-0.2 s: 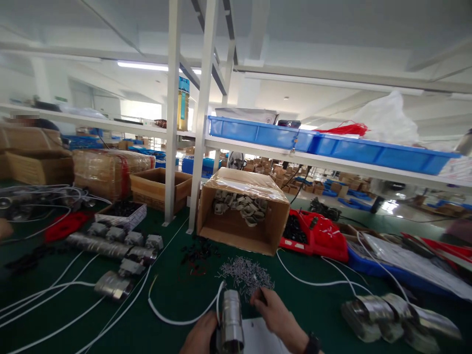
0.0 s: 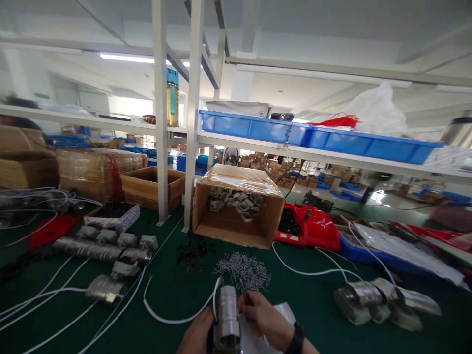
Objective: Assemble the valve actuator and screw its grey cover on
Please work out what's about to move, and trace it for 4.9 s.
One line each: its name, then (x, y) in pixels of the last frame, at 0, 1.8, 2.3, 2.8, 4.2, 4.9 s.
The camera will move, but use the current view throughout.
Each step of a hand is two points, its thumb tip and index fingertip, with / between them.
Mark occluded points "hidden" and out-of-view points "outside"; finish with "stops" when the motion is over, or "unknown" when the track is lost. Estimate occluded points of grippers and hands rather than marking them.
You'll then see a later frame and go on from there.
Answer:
steel valve actuator with white cable: (227, 320) (304, 290) (323, 293) stops
steel valve actuator with white cable: hidden outside outside outside (416, 216) (217, 275)
grey actuator cover: hidden hidden outside outside (379, 234) (209, 282)
left hand: outside/(225, 308) (335, 257)/(333, 241) unknown
right hand: (243, 309)/(238, 308) (287, 310)/(297, 294) (323, 318)/(335, 308) outside (353, 240)/(371, 225) (212, 281)/(209, 282)

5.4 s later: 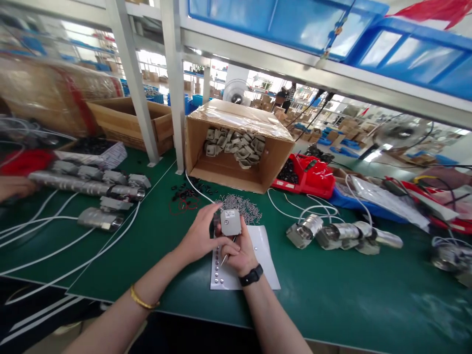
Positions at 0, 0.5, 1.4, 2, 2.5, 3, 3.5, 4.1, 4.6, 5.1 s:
steel valve actuator with white cable: (229, 223) (228, 223) (221, 237) (223, 236) (223, 237) (223, 239) (225, 230) stops
grey actuator cover: (231, 222) (230, 222) (240, 230) (255, 236) stops
metal tweezers: (223, 260) (240, 263) (257, 242) (276, 244) (260, 246) (250, 238) (240, 253) (244, 250) (249, 226) (248, 239)
left hand: (225, 238)/(222, 208) (236, 237)/(231, 211) (228, 251)/(224, 224) (227, 254)/(223, 222) (228, 254)/(224, 222) (227, 255)/(225, 225) (229, 245)/(225, 221) (230, 242)/(224, 219) (227, 242)/(226, 227) (225, 240)/(224, 227)
right hand: (238, 215)/(221, 222) (238, 220)/(230, 234) (236, 245)/(243, 214) (292, 225)/(275, 241) (237, 239)/(238, 237) (230, 238)/(230, 240) (229, 244)/(222, 244) (229, 237)/(224, 231) (230, 224)/(228, 226) (230, 232)/(223, 227)

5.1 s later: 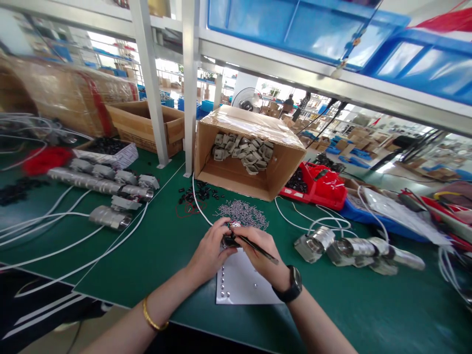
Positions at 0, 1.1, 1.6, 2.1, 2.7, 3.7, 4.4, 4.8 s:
steel valve actuator with white cable: (231, 235) (232, 237) (217, 231) (203, 261) (199, 261) hidden hidden (195, 262)
metal tweezers: (257, 249) (274, 252) (274, 321) (253, 250) (272, 260) (289, 274) (285, 281) (294, 280)
left hand: (232, 247)/(232, 234) (234, 253)/(229, 221) (220, 243)/(223, 223) (209, 266)/(225, 255) (204, 262)/(218, 254) unknown
right hand: (239, 240)/(231, 234) (272, 250)/(268, 247) (274, 303)/(267, 302) (238, 244)/(239, 250) (267, 252)/(264, 253) (275, 266)/(280, 266) (269, 274)/(276, 274) (280, 272)/(280, 269)

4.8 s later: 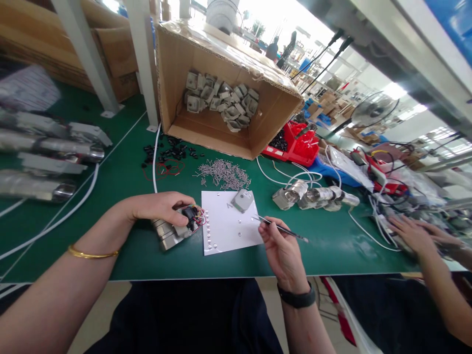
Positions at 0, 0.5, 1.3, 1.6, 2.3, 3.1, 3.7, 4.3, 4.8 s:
steel valve actuator with white cable: (178, 226) (182, 225) (184, 222) (183, 224) (214, 209) (210, 218) (210, 217) (211, 218) (215, 218)
metal tweezers: (280, 228) (237, 210) (234, 209) (235, 210) (272, 213) (257, 218) stops
left hand: (188, 225)/(201, 215) (191, 226)/(203, 215) (192, 225)/(205, 213) (187, 228)/(202, 215) (223, 227)/(215, 192) (219, 236)/(208, 201) (219, 234)/(208, 201) (221, 235)/(206, 194) (217, 231)/(218, 218)
right hand: (268, 223)/(266, 220) (223, 206)/(223, 209) (221, 205)/(219, 211) (221, 206)/(224, 209) (269, 210)/(261, 211) (248, 215)/(245, 216) (246, 214)/(243, 216) stops

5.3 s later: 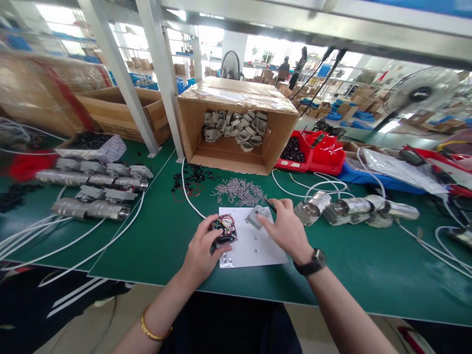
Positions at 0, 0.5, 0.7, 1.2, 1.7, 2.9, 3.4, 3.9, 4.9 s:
grey actuator cover: (258, 217) (249, 223) (231, 225) (228, 234) (228, 237) (258, 236) (259, 228) stops
metal tweezers: (270, 205) (264, 220) (246, 218) (246, 237) (246, 241) (259, 233) (279, 247) (260, 259) (262, 261)
left hand: (227, 244)/(223, 230) (229, 248)/(213, 217) (228, 247)/(206, 212) (221, 240)/(220, 212) (223, 221)/(229, 216) (229, 250)/(222, 220) stops
right hand: (265, 213)/(270, 206) (249, 236)/(249, 207) (231, 245)/(226, 210) (224, 245)/(228, 230) (224, 243)/(230, 231) (257, 244)/(259, 221) (286, 238)/(262, 240) (236, 248)/(237, 245) (236, 248)/(235, 248)

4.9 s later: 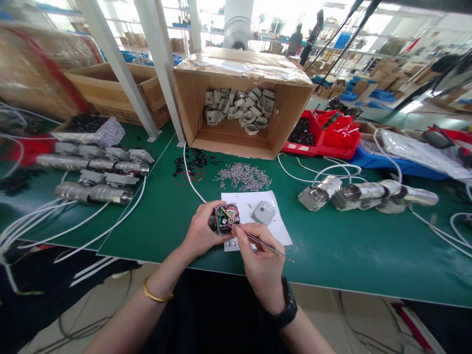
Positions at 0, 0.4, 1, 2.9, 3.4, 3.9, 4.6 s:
grey actuator cover: (263, 213) (263, 213) (263, 213) (225, 217) (223, 214) (226, 213) (223, 217)
metal tweezers: (265, 245) (266, 241) (262, 228) (245, 219) stops
left hand: (233, 231)/(225, 206) (233, 233)/(225, 206) (232, 231)/(224, 203) (229, 230)/(223, 203) (183, 186)/(181, 185) (165, 178)/(171, 179) (152, 223)/(150, 229)
right hand: (239, 232)/(237, 232) (239, 230)/(237, 229) (240, 225)/(239, 222) (227, 224)/(231, 204) (223, 216)/(230, 212) (223, 216)/(233, 211) (223, 217)/(229, 212)

